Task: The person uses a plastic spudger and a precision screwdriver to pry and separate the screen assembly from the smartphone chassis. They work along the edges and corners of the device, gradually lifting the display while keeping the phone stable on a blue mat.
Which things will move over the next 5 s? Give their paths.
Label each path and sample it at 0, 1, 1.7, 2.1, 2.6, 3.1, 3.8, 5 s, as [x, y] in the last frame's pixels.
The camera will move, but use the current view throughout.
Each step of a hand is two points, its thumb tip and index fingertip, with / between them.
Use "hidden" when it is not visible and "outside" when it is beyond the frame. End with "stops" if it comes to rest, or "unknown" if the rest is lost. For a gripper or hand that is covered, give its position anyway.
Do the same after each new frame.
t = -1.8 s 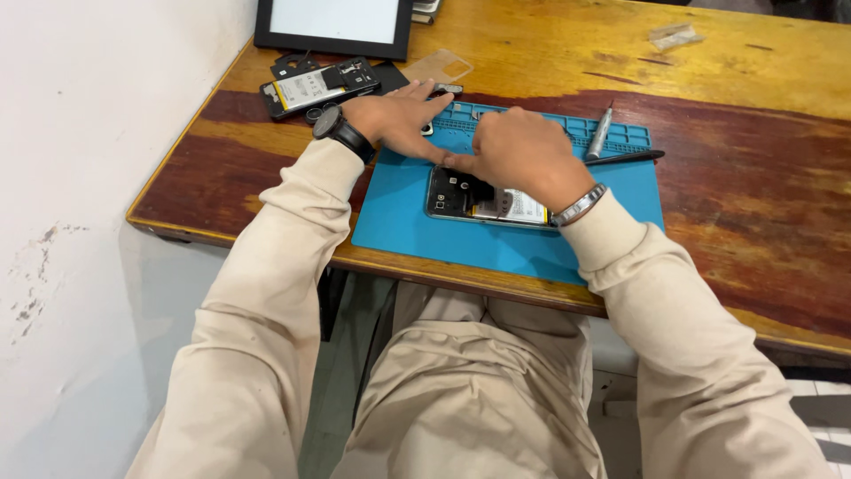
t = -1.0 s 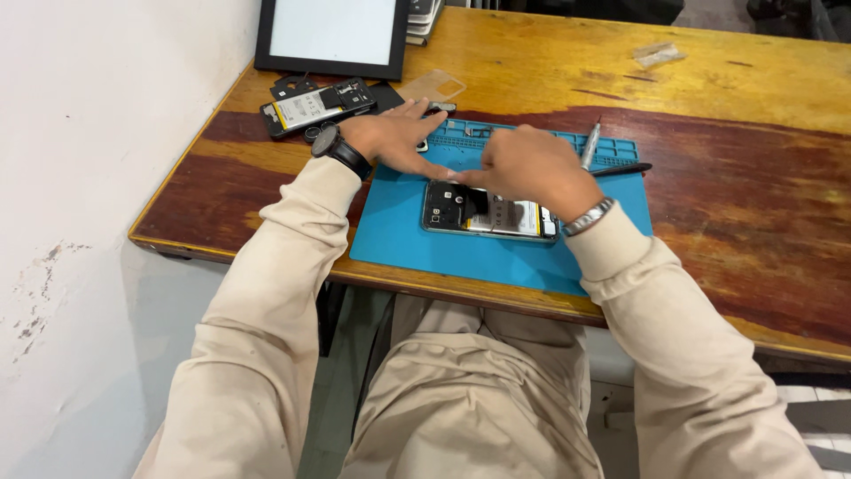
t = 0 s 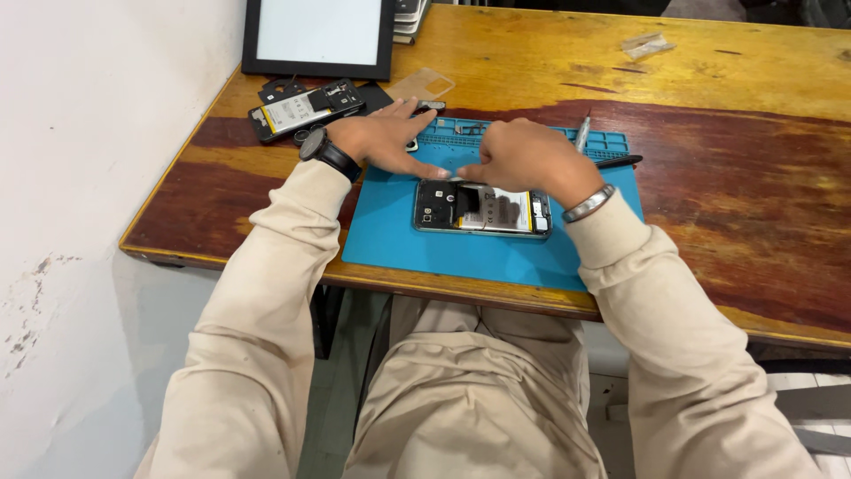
thin silver pry tool: [456, 180] [456, 175] [463, 176] [447, 177] [440, 179] [437, 178] [432, 189] [434, 192]
right hand: [463, 177]/[498, 176] [463, 176]/[517, 179] [469, 172]/[515, 177] [453, 175]/[491, 174] [446, 177]/[483, 178] [443, 176]/[480, 184] [440, 183]/[479, 188] [443, 192]/[483, 190]

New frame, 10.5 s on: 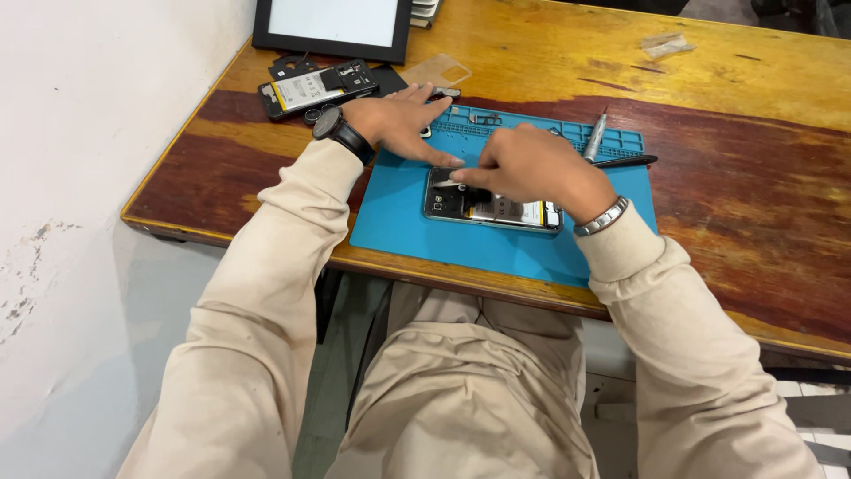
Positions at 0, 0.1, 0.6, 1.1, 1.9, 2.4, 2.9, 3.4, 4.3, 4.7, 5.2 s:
thin silver pry tool: [445, 184] [443, 195] [443, 199] [440, 203] [470, 207] [464, 209] [435, 217] [493, 170] [534, 171] [502, 171] [507, 172]
left hand: [450, 168]/[443, 96] [449, 167]/[442, 97] [451, 167]/[441, 97] [450, 168]/[442, 97] [453, 169]/[443, 98] [451, 169]/[442, 97] [450, 169]/[444, 100] [451, 169]/[442, 99] [447, 184]/[438, 108] [446, 187]/[436, 105] [440, 197]/[438, 107]
right hand: [457, 179]/[499, 190] [455, 189]/[492, 198] [452, 195]/[493, 204] [450, 200]/[492, 208] [485, 200]/[526, 195] [474, 204]/[514, 199] [452, 215]/[499, 208] [502, 164]/[538, 169] [549, 168]/[586, 180] [523, 172]/[559, 177] [518, 167]/[561, 174]

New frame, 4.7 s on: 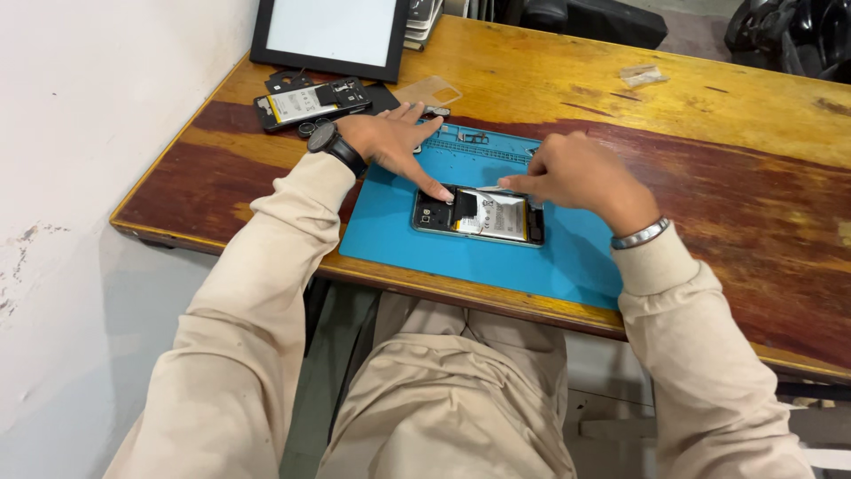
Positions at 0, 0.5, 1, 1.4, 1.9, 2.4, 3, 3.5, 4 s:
thin silver pry tool: [492, 189] [497, 190] [490, 190] [495, 192] [500, 195] [490, 191] [505, 189] [487, 191] [471, 188]
left hand: [437, 202]/[429, 123] [432, 213]/[430, 125] [434, 212]/[432, 125] [436, 211]/[433, 125] [446, 196]/[437, 127] [455, 198]/[436, 122] [449, 203]/[436, 123] stops
right hand: [512, 190]/[546, 196] [508, 186]/[548, 193] [501, 189]/[543, 197] [507, 189]/[551, 201] [509, 193]/[549, 201] [500, 188]/[539, 201] [513, 188]/[562, 194] [495, 192]/[557, 184] [478, 181]/[524, 189]

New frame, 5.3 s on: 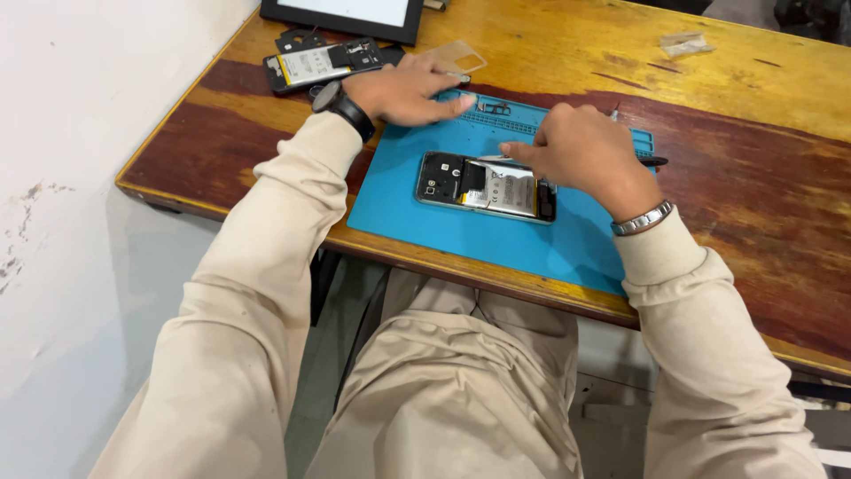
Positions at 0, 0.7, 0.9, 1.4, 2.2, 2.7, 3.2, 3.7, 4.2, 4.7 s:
thin silver pry tool: [495, 158] [490, 161] [504, 163] [519, 160] [520, 164] [509, 162] [493, 159] [501, 158] [479, 155] [481, 158]
left hand: [465, 111]/[456, 77] [456, 174]/[443, 87] [455, 174]/[443, 88] [457, 171]/[447, 90] [466, 164]/[448, 88] [462, 160]/[450, 87] [462, 155]/[450, 84] [462, 154]/[448, 85] [462, 157]/[452, 83] [457, 163]/[451, 84]
right hand: [504, 156]/[543, 167] [506, 156]/[547, 170] [515, 158]/[558, 177] [532, 153]/[573, 169] [528, 159]/[568, 175] [523, 155]/[562, 171] [502, 151]/[544, 155] [508, 154]/[550, 172] [492, 151]/[533, 159] [489, 154]/[525, 156]

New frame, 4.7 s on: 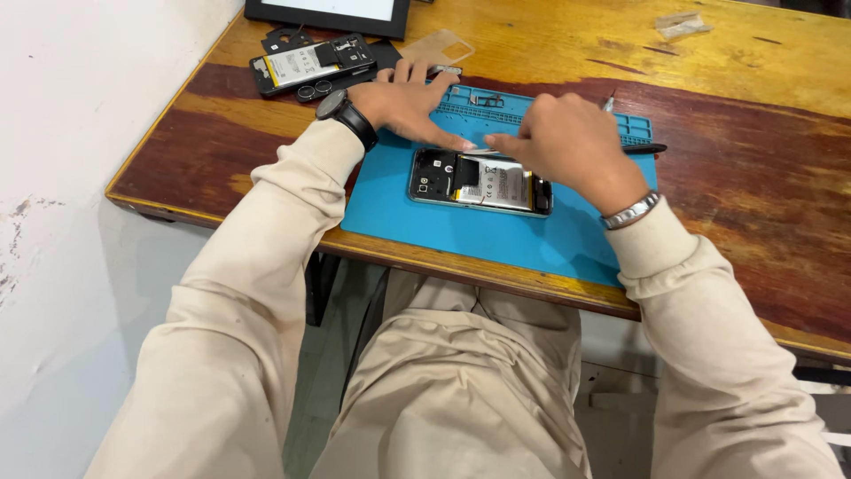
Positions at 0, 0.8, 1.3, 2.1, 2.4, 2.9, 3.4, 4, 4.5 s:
thin silver pry tool: [481, 152] [473, 148] [508, 152] [536, 158] [535, 159] [549, 163] [523, 163] [554, 169] [553, 168]
left hand: [457, 157]/[450, 76] [454, 156]/[448, 78] [461, 153]/[450, 81] [465, 161]/[448, 86] [466, 159]/[449, 85] [464, 160]/[446, 88] [463, 164]/[445, 90] stops
right hand: [489, 147]/[526, 149] [479, 143]/[521, 145] [519, 146]/[559, 163] [547, 157]/[602, 161] [547, 164]/[603, 165] [553, 163]/[606, 175] [538, 163]/[591, 178] [554, 166]/[611, 178] [564, 170]/[620, 182]

